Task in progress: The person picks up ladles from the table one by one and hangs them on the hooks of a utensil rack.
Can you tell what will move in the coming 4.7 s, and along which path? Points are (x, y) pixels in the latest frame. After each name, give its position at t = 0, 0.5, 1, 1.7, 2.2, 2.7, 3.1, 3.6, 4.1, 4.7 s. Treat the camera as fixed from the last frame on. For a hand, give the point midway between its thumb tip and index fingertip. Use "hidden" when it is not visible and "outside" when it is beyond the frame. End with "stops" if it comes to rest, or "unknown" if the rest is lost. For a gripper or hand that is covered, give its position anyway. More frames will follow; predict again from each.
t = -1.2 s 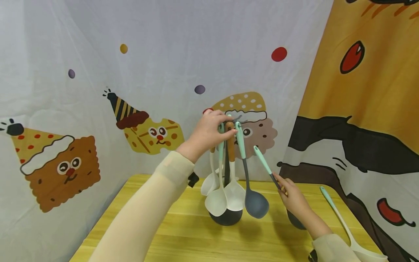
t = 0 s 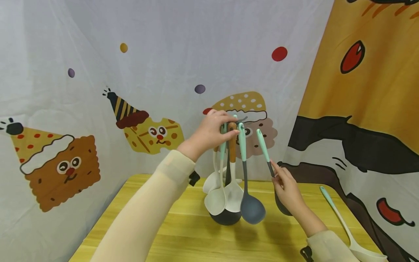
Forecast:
small gray ladle with mint handle: (272, 171) (269, 167) (265, 164) (261, 164) (260, 164) (256, 164) (252, 166) (244, 165) stops
right hand: (274, 170) (271, 166) (267, 164) (263, 163) (262, 163) (257, 164) (252, 165) (254, 167) (268, 173) (291, 185)

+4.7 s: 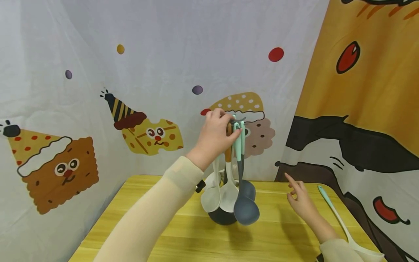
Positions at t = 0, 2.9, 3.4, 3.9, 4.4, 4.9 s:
white ladle with mint handle: (344, 229) hidden hidden (318, 209) (321, 202) (318, 194)

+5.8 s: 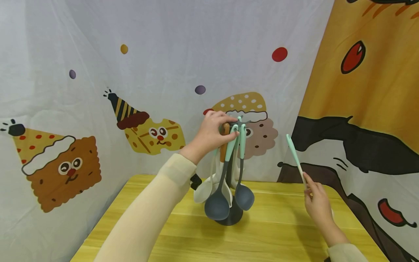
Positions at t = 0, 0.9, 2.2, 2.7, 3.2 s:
white ladle with mint handle: (305, 182) (284, 172) (270, 161) (267, 160) (263, 160)
right hand: (308, 183) (286, 173) (273, 166) (271, 166) (267, 167)

